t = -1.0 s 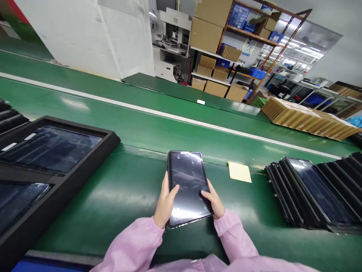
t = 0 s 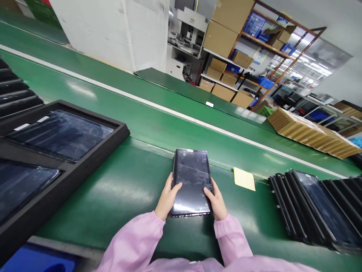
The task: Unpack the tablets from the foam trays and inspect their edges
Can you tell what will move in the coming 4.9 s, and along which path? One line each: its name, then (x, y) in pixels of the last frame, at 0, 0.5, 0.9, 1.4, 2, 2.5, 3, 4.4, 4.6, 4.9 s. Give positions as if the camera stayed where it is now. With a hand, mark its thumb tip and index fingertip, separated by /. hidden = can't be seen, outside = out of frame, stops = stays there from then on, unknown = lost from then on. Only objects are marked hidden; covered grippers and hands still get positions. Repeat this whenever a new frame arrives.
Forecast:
black tablet: (192, 182) (191, 190) (202, 189) (206, 191) (201, 193) (195, 197) (208, 196) (209, 211) (224, 204) (229, 211)
black foam sheet: hidden hidden hidden hidden hidden hidden hidden (191, 205) (205, 196) (209, 198)
left hand: (181, 180)/(174, 170) (181, 186)/(176, 174) (194, 202)/(181, 183) (183, 160)/(186, 158) (176, 212)/(168, 192) (176, 174)/(175, 168) (198, 146)/(201, 153) (172, 189)/(166, 180) (167, 185)/(159, 179) (171, 188)/(160, 181)
right hand: (203, 186)/(206, 174) (203, 199)/(206, 183) (213, 191)/(213, 177) (225, 212)/(236, 204) (221, 181)/(214, 165) (216, 216)/(220, 197) (224, 215)/(224, 208) (217, 197)/(216, 202) (234, 203)/(233, 200) (241, 207)/(238, 203)

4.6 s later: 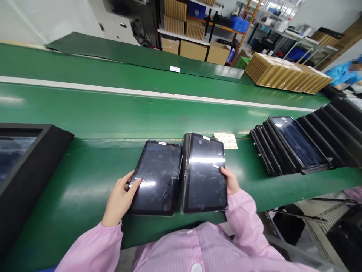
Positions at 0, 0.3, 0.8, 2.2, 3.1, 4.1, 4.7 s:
black tablet: (157, 178) (162, 179) stops
clear protective film: (157, 178) (161, 179) (163, 180) (170, 187) (145, 176) (162, 175) (163, 177)
left hand: (139, 177)/(134, 172) (145, 179)/(137, 173) (144, 183)/(135, 177) (144, 217)/(139, 191) (146, 185)/(142, 175) (156, 189)/(157, 176) (190, 196)/(183, 171)
right hand: (216, 169)/(215, 166) (223, 170)/(220, 166) (215, 164)/(216, 156) (199, 174)/(208, 188) (164, 142)/(158, 135) (220, 140)/(216, 137) (211, 146)/(211, 146)

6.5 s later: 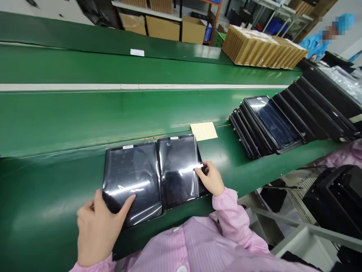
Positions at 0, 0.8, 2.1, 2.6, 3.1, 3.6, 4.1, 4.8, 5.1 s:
black tablet: (181, 170) (179, 178) (91, 154) (76, 181) (76, 177) (44, 190) (63, 165) (82, 159) (70, 180)
black tablet: (132, 184) (133, 186) (107, 174) (87, 189) (97, 170) (88, 175) (100, 158) (104, 157) (99, 173)
clear protective film: (132, 184) (135, 185) (112, 171) (108, 172) (103, 172) (95, 173) (104, 159) (107, 158) (102, 171)
left hand: (133, 192)/(101, 187) (116, 194)/(108, 184) (71, 197)/(85, 183) (1, 188)/(64, 174) (62, 102)/(108, 122) (58, 106)/(109, 122) (63, 101)/(114, 120) (67, 102)/(114, 124) (59, 106)/(113, 125)
right hand: (196, 168)/(198, 166) (196, 166)/(195, 157) (121, 175)/(132, 169) (98, 205)/(92, 190) (93, 233)/(95, 146) (97, 239)/(97, 151) (117, 192)/(110, 145) (134, 184)/(107, 147) (121, 206)/(102, 152)

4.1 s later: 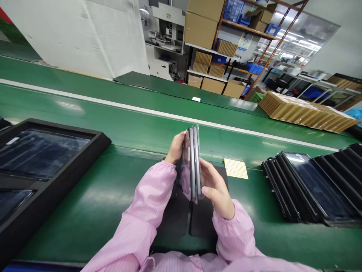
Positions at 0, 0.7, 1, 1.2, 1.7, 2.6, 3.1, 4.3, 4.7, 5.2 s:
black tablet: (197, 162) (196, 162) (197, 171) (199, 180) (199, 178) (214, 164) (218, 164) (207, 171) (206, 179) (204, 181)
black tablet: (189, 164) (189, 164) (190, 172) (190, 180) (190, 178) (201, 165) (202, 165) (195, 171) (193, 179) (192, 181)
clear protective film: (186, 165) (186, 165) (186, 172) (186, 180) (186, 179) (199, 165) (201, 165) (193, 171) (191, 179) (190, 181)
left hand: (184, 131)/(189, 142) (184, 131)/(187, 144) (185, 133)/(188, 145) (187, 136)/(190, 149) (187, 135)/(189, 149) (191, 135)/(189, 140) (193, 135)/(190, 143) (187, 135)/(186, 142) stops
right hand: (199, 187)/(193, 158) (198, 189)/(192, 158) (195, 199)/(194, 161) (194, 207)/(197, 162) (191, 209)/(196, 160) (220, 186)/(209, 156) (224, 181)/(214, 157) (204, 184)/(200, 157) (203, 191)/(199, 158) (205, 201)/(197, 162)

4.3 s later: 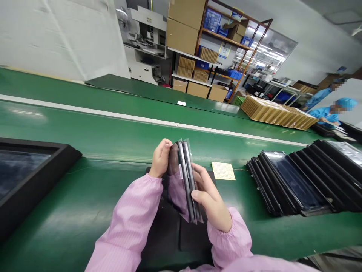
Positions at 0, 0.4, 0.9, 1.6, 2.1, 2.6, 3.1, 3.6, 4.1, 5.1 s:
black tablet: (193, 180) (191, 188) (190, 192) (189, 192) (186, 200) (187, 194) (186, 189) (185, 189) (184, 190) (189, 213)
black tablet: (180, 181) (178, 191) (177, 193) (177, 193) (175, 200) (175, 195) (175, 191) (174, 191) (174, 191) (178, 213)
clear protective film: (178, 181) (176, 191) (175, 193) (174, 193) (171, 200) (171, 195) (171, 192) (171, 192) (170, 191) (174, 213)
left hand: (169, 143)/(170, 150) (167, 146)/(167, 153) (168, 146)/(166, 153) (166, 146)/(165, 152) (167, 148)/(167, 151) (167, 147)/(168, 152) (166, 145)/(169, 152) (165, 145)/(168, 152) (165, 144)/(169, 153) (172, 155)/(171, 161)
right hand: (190, 195)/(184, 165) (189, 203)/(183, 167) (191, 214)/(181, 171) (189, 211)/(180, 174) (184, 214)/(179, 180) (181, 224)/(178, 172) (180, 237)/(175, 168) (187, 240)/(177, 168) (187, 233)/(178, 169) (187, 215)/(183, 182)

